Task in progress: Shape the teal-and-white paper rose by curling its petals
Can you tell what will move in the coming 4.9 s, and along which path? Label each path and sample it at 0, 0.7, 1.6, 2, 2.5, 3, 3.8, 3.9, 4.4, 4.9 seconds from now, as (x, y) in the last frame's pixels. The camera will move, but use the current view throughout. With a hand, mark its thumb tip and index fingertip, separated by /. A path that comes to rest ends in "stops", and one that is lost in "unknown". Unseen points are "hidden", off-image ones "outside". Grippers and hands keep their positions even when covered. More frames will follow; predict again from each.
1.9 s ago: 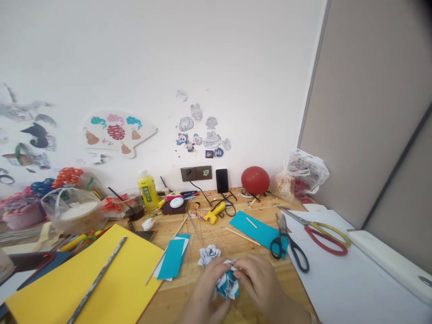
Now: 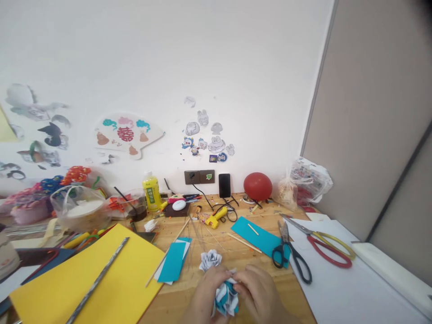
teal-and-white paper rose: (227, 297) (226, 295) (223, 293) (224, 296) (226, 299) (226, 301) (226, 304) (224, 301) (214, 285) (222, 289)
short wooden curling stick: hidden (238, 282) (245, 279) (240, 282) (240, 282) (240, 285) (243, 287) (242, 294) (241, 271) (240, 274)
left hand: (225, 299)/(232, 277) (225, 301)/(229, 273) (221, 304)/(229, 277) (231, 306)/(234, 277) (228, 310)/(235, 279) (229, 311)/(235, 280) (233, 314)/(237, 288) (231, 312)/(235, 287) (225, 291)/(214, 265) (228, 303)/(222, 266)
right hand: (239, 286)/(233, 285) (241, 288)/(235, 289) (247, 283)/(240, 279) (238, 286)/(234, 283) (240, 283)/(235, 281) (239, 286)/(236, 288) (239, 289)/(235, 288) (240, 296)/(234, 293) (237, 270)/(233, 269) (232, 272)/(234, 278)

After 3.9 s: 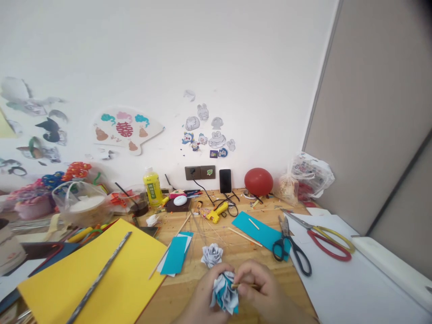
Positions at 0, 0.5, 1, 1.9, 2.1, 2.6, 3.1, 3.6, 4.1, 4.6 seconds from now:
teal-and-white paper rose: (225, 293) (215, 277) (223, 281) (219, 281) (220, 281) (220, 283) (220, 282) (220, 283) (221, 284) (221, 286)
short wooden curling stick: (243, 286) (242, 265) (241, 267) (239, 274) (240, 272) (240, 278) (239, 279) (242, 276) (241, 278) (240, 279)
left hand: (233, 303)/(236, 279) (226, 284)/(215, 258) (229, 294)/(224, 260) (228, 285)/(223, 265) (229, 284)/(224, 264) (224, 283)/(225, 265) (223, 282)/(223, 264) stops
right hand: (241, 289)/(235, 285) (238, 263)/(235, 262) (233, 265)/(235, 271) (233, 276)/(232, 280) (233, 271)/(234, 279) (235, 276)/(229, 282) (238, 279)/(228, 281) (232, 275)/(233, 281) (231, 274)/(231, 280) (232, 280)/(231, 285)

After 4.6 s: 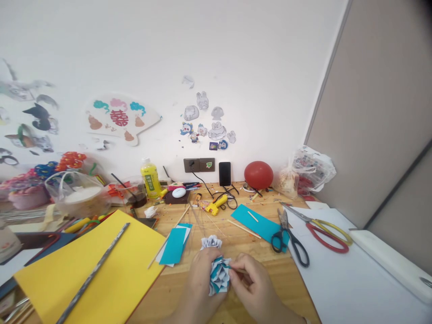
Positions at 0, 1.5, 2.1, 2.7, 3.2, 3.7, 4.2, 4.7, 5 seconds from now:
teal-and-white paper rose: (219, 276) (219, 273) (218, 269) stops
short wooden curling stick: (238, 270) (241, 259) (237, 265) (233, 270) (232, 269) (232, 271) (231, 273) (231, 275) (227, 279)
left hand: (220, 275)/(223, 257) (227, 278)/(221, 254) (229, 281)/(222, 253) (232, 280)/(221, 250) (230, 280)/(221, 249) (228, 281)/(222, 250) (229, 284)/(225, 253) (226, 282)/(225, 251) (225, 282)/(222, 258)
right hand: (231, 270)/(229, 276) (243, 260)/(237, 259) (230, 277)/(227, 286) (228, 271)/(226, 277) (228, 270)/(224, 274) (229, 271)/(225, 275) (231, 277)/(225, 279) (232, 274)/(227, 278) (229, 279)/(224, 283)

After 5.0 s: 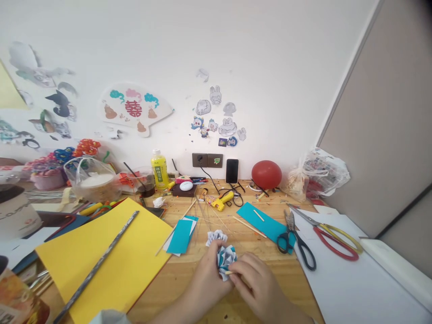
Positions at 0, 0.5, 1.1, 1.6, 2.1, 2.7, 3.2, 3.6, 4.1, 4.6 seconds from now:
teal-and-white paper rose: (227, 261) (226, 258) (226, 260) (227, 262) (227, 262) (229, 264) (229, 264) (228, 264) (229, 267) (231, 269)
short wooden curling stick: (233, 273) (234, 271) (237, 269) (239, 267) (236, 268) (234, 270) (231, 272) (239, 269) (235, 281) (256, 243)
left hand: (229, 276)/(228, 252) (232, 277)/(228, 243) (232, 273)/(229, 247) (231, 271)/(230, 247) (228, 275)/(230, 246) (231, 274)/(235, 253) (229, 273)/(234, 253) (224, 277)/(232, 253) (229, 281)/(235, 258) (236, 280)/(234, 252)
right hand: (235, 273)/(229, 276) (236, 272)/(229, 272) (235, 266)/(229, 269) (233, 265)/(232, 275) (233, 267)/(230, 274) (236, 270)/(231, 271) (232, 269)/(228, 276) (232, 273)/(232, 276) (236, 274)/(229, 285) (251, 242)/(248, 244)

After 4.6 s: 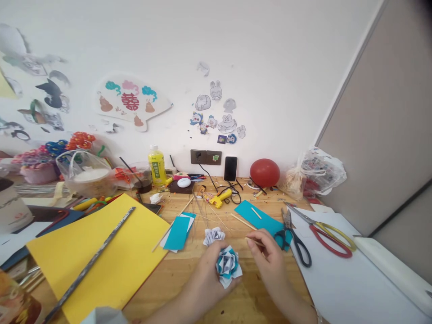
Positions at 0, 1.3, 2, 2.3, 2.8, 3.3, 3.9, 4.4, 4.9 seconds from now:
teal-and-white paper rose: (228, 265) (228, 272) (219, 257) (223, 256) (229, 258) (229, 259) (229, 258) (222, 256) (218, 256)
short wooden curling stick: (254, 240) (237, 275) (242, 246) hidden hidden hidden hidden hidden hidden
left hand: (233, 277)/(231, 249) (229, 280)/(232, 269) (227, 263)/(225, 244) (224, 262)/(228, 237) (221, 266)/(234, 244) (228, 264)/(237, 250) (227, 265)/(236, 250) (221, 263)/(229, 246) (218, 265)/(226, 245)
right hand: (249, 239)/(246, 241) (235, 280)/(229, 274) (244, 242)/(241, 247) (235, 249)/(232, 241) (233, 259)/(225, 247) (236, 260)/(228, 251) (236, 260)/(227, 250) (235, 250)/(231, 245) (238, 246)/(235, 246)

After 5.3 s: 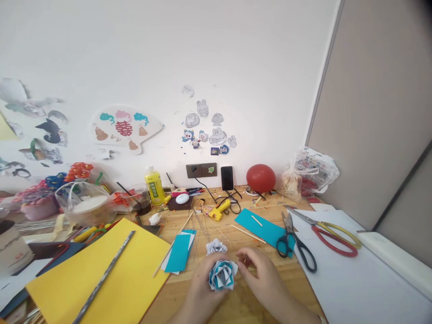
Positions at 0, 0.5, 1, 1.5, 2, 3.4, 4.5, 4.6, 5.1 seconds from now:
teal-and-white paper rose: (223, 275) (215, 270) (214, 254) (220, 261) (223, 273) (225, 280) (219, 272) (221, 273) (228, 273)
left hand: (225, 282)/(230, 265) (225, 276)/(220, 257) (221, 260)/(217, 240) (229, 277)/(231, 259) (235, 293)/(233, 285) (226, 287)/(233, 274) (221, 280)/(227, 259) (221, 281)/(228, 261) (230, 286)/(227, 251)
right hand: (240, 262)/(236, 260) (241, 263)/(236, 259) (242, 264)/(237, 259) (236, 265)/(232, 260) (233, 271)/(235, 280) (235, 274)/(234, 278) (236, 275)/(229, 272) (237, 273)/(230, 270) (233, 276)/(229, 257)

